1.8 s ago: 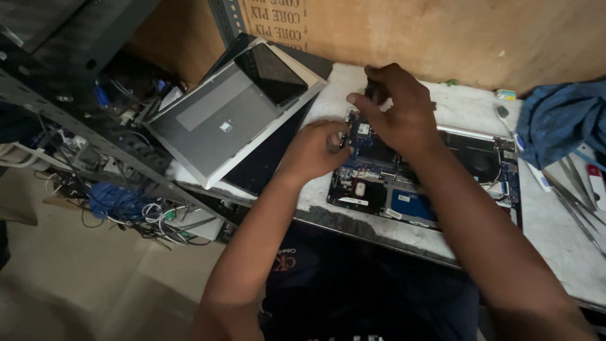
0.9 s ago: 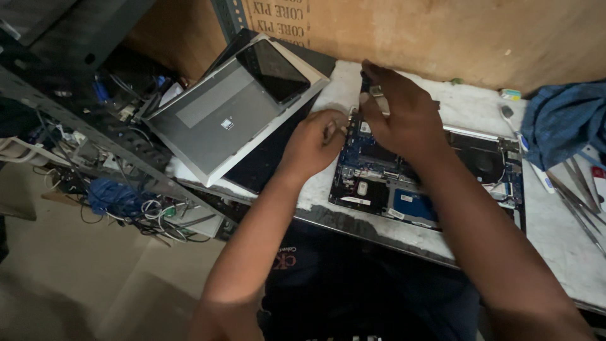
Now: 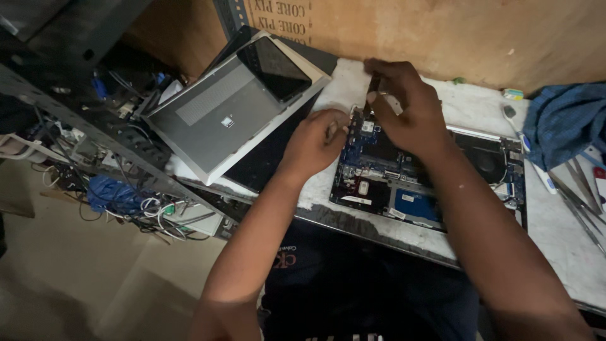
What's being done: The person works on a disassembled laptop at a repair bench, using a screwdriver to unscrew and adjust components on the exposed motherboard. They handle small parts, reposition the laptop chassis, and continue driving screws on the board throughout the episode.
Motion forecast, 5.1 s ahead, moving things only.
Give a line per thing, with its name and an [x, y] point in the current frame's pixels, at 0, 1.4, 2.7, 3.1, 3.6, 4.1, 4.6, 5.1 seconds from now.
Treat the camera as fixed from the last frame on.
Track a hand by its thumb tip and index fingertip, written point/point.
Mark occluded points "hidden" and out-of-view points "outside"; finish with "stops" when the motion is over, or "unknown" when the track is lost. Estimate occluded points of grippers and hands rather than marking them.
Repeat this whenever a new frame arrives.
dark-handled precision screwdriver: [372, 90] [368, 84] [391, 96] [415, 93] [413, 96] [414, 97] [403, 114] [382, 130]
left hand: [343, 132]/[346, 120] [346, 140]/[350, 122] [369, 115]/[365, 105] [378, 116]/[370, 112] [376, 117]/[366, 114] [369, 112]/[369, 105] [354, 180]/[359, 168] [349, 182]/[355, 168]
right hand: [369, 98]/[375, 67] [376, 93]/[374, 57] [385, 102]/[400, 74] [407, 94]/[431, 73] [403, 99]/[426, 75] [407, 97]/[431, 73] [394, 119]/[398, 100] [383, 133]/[372, 118]

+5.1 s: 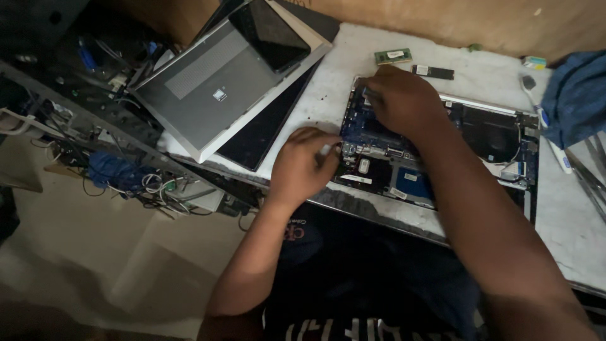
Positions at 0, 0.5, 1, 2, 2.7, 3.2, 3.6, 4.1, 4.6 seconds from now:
dark-handled precision screwdriver: [372, 96] [372, 97] [372, 101] [362, 130] [398, 84] [415, 72] [405, 62] [391, 64] [387, 66]
right hand: [373, 100]/[362, 83] [374, 104]/[362, 84] [368, 109]/[357, 89] [369, 139]/[354, 126] [382, 84]/[382, 85] [404, 65]/[434, 29] [400, 74]/[440, 27] [380, 80]/[412, 33] [378, 86]/[376, 72]

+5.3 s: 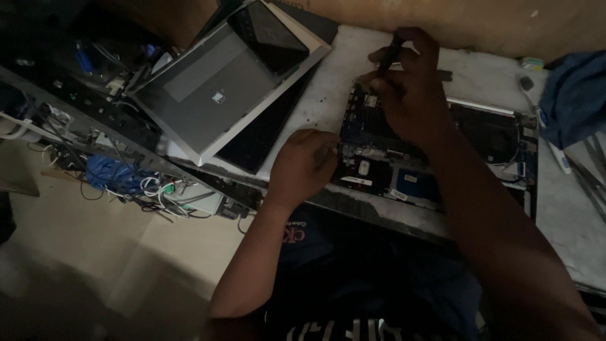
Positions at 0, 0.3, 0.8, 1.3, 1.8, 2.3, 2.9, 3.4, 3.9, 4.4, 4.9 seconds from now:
dark-handled precision screwdriver: [385, 64] [383, 64] [384, 53] [378, 50] [379, 54] [380, 51] [380, 44] [406, 34] [425, 28] [402, 34] [407, 31]
left hand: [333, 155]/[338, 139] [332, 154]/[337, 138] [366, 95]/[375, 78] [379, 83]/[364, 82] [370, 85]/[375, 74] [369, 83]/[370, 70] [369, 82]/[368, 67] [370, 89]/[376, 72] [359, 105]/[360, 98] [377, 86]/[383, 74] [383, 84]/[388, 72]
right hand: [380, 82]/[401, 31] [379, 80]/[402, 31] [372, 55]/[398, 29] [373, 69]/[387, 33] [372, 64]/[388, 30] [372, 62]/[387, 25] [377, 58]/[387, 14] [406, 40]/outside [429, 30]/outside [401, 44]/outside [409, 44]/outside

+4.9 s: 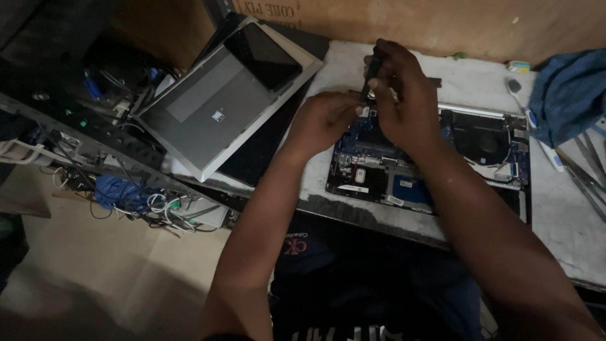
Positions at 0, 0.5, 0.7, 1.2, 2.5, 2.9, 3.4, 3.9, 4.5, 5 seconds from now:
dark-handled precision screwdriver: [372, 72] [369, 73] [365, 76] [360, 76] [381, 70] [405, 62] [388, 66] [381, 69] [374, 77] [371, 79]
left hand: [358, 112]/[362, 102] [358, 111]/[359, 102] [356, 115]/[359, 107] [350, 111]/[357, 101] [351, 121]/[352, 109] [297, 124]/[309, 122] [292, 129]/[301, 131] [306, 128]/[312, 118] [323, 138]/[322, 132] [324, 138]/[321, 131]
right hand: [375, 81]/[383, 43] [373, 84]/[377, 45] [359, 91]/[371, 51] [354, 89]/[365, 50] [376, 80]/[402, 42] [401, 72]/[426, 34] [389, 81]/[394, 47] [380, 82]/[393, 44] [375, 81]/[410, 44] [372, 82]/[402, 47]

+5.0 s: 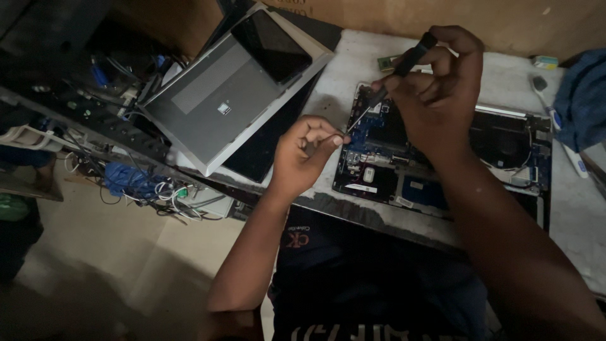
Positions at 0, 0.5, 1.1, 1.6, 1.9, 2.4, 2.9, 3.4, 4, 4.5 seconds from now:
dark-handled precision screwdriver: [395, 76] [388, 82] [390, 81] [394, 83] [402, 83] [393, 88] [376, 99] [368, 101] [363, 110] [356, 113]
left hand: [338, 139]/[334, 131] [339, 141]/[335, 134] [333, 140]/[340, 137] [341, 145]/[342, 141] [333, 130]/[344, 126] [343, 151]/[353, 138] [339, 151]/[351, 138] [338, 151]/[348, 138] stops
right hand: [395, 79]/[434, 39] [378, 87]/[423, 48] [381, 85]/[428, 44] [385, 93]/[433, 50] [389, 93]/[438, 51] [379, 96]/[424, 54] [363, 112]/[393, 75] [358, 114]/[384, 73] [353, 125]/[374, 81] [346, 129]/[363, 91]

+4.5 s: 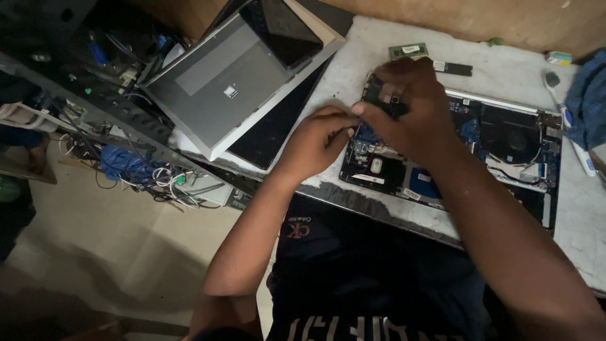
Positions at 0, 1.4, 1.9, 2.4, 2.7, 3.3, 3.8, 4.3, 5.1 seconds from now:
dark-handled precision screwdriver: [372, 95] [341, 96] [357, 95] [353, 93] [357, 95] [357, 95] [397, 93] [416, 78] [431, 62]
left hand: [347, 133]/[358, 122] [328, 137]/[342, 118] [326, 133]/[340, 118] [322, 125]/[335, 111] [316, 120]/[329, 105] [299, 122]/[304, 112] [320, 121]/[324, 115] [333, 125]/[330, 116] [339, 125]/[337, 129]
right hand: [360, 111]/[381, 72] [347, 105]/[349, 81] [343, 108]/[363, 78] [340, 109]/[360, 77] [346, 110]/[362, 73] [347, 109]/[363, 82] [382, 108]/[404, 88] [407, 80]/[451, 64] [417, 67]/[461, 51]

